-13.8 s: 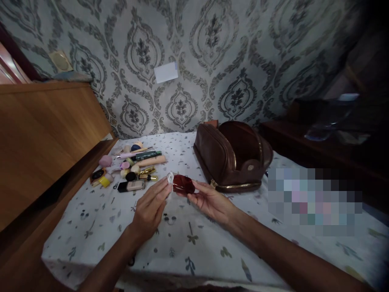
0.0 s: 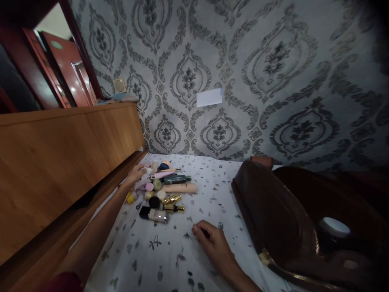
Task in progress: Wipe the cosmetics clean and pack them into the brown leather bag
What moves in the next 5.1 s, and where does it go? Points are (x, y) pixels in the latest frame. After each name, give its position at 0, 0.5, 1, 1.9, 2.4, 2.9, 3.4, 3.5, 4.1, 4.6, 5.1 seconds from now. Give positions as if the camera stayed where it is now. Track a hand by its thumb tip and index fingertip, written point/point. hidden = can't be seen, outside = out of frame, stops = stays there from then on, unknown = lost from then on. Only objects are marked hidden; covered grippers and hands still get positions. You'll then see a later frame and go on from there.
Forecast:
white wipe: hidden hidden hidden (197, 240) (207, 234) (214, 235) (228, 248) (230, 251) (210, 234) (208, 241) (211, 242)
round clear pink powder jar: hidden hidden hidden (220, 241) (222, 241) (227, 244) (231, 247) (229, 248) (224, 244) (228, 241) (236, 236)
left hand: (149, 168)/(148, 166) (147, 162)/(145, 159) unknown
right hand: (194, 224)/(198, 239) (194, 224)/(197, 238) (195, 225)/(197, 239) (231, 254)/(221, 244) (240, 243)/(222, 233) (240, 239)/(221, 228) (234, 226)/(222, 239) (233, 225)/(222, 239) (232, 226)/(217, 245) (241, 234)/(229, 233) (242, 236)/(235, 227)

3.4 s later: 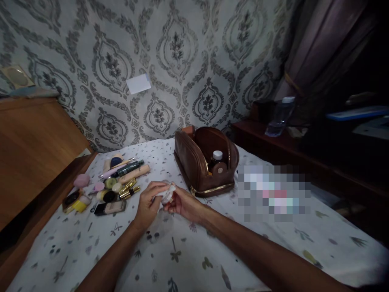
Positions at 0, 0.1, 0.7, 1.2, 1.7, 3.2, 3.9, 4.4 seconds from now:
white wipe: (165, 195) (165, 197) (152, 193) (154, 200) (157, 199) (150, 199) (153, 202) (156, 203)
round clear pink powder jar: (170, 195) (170, 197) (165, 196) (165, 191) (169, 185) (162, 200) stops
left hand: (160, 194)/(171, 188) (161, 194)/(172, 192) (151, 192)/(162, 188) (152, 192)/(161, 182) (157, 192)/(161, 186) (153, 186)/(155, 191) (155, 188)/(161, 188) (171, 213)/(170, 185)
right hand: (169, 180)/(164, 193) (171, 180)/(164, 194) (170, 181)/(160, 199) (170, 182)/(166, 186) (170, 182)/(170, 181) (159, 217)/(156, 184) (159, 209)/(161, 190) (166, 191)/(161, 192)

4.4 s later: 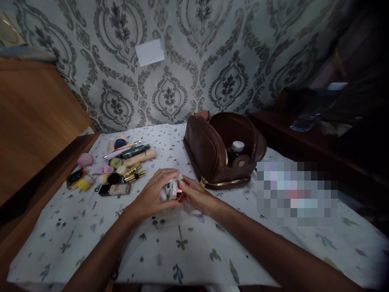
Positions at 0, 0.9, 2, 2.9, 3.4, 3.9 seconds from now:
white wipe: (166, 192) (178, 189) (169, 197) (157, 197) (153, 194) (158, 190)
round clear pink powder jar: (174, 190) (180, 180) (174, 187) (169, 196) (167, 202) (166, 196)
left hand: (182, 204)/(183, 174) (181, 198)/(184, 196) (166, 188)/(175, 180) (155, 169)/(166, 183) (148, 168)/(156, 177) (162, 171)/(164, 182)
right hand: (179, 181)/(171, 180) (184, 167)/(179, 177) (169, 191)/(169, 183) (166, 207)/(161, 199) (168, 211)/(158, 196) (168, 205)/(161, 197)

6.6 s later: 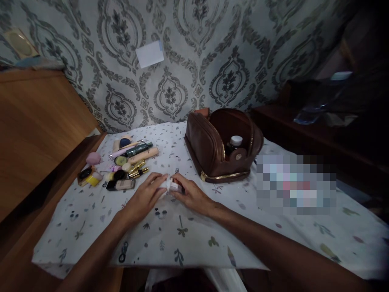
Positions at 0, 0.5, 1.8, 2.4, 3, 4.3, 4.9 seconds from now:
white wipe: (166, 185) (162, 191) (166, 182) (166, 178) (161, 184) (179, 193) (169, 190)
round clear pink powder jar: (174, 187) (175, 187) (176, 187) (175, 178) (169, 182) (177, 182) (174, 175)
left hand: (164, 187)/(170, 176) (165, 188)/(171, 181) (163, 182)/(170, 180) (174, 191)/(168, 168) (173, 190)/(171, 170) (169, 193)/(184, 182) (167, 184)/(171, 170)
right hand: (171, 192)/(170, 185) (172, 187)/(171, 182) (172, 187)/(173, 178) (178, 170)/(169, 175) (174, 177)/(167, 173) (176, 171)/(170, 181) (171, 186)/(172, 164)

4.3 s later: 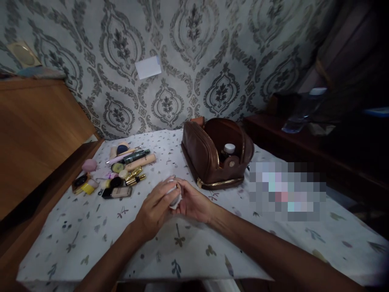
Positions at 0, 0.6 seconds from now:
white wipe: (176, 200) (166, 197)
left hand: (166, 201)/(181, 189) (164, 191)/(168, 177)
right hand: (173, 178)/(167, 188) (168, 193)/(169, 171)

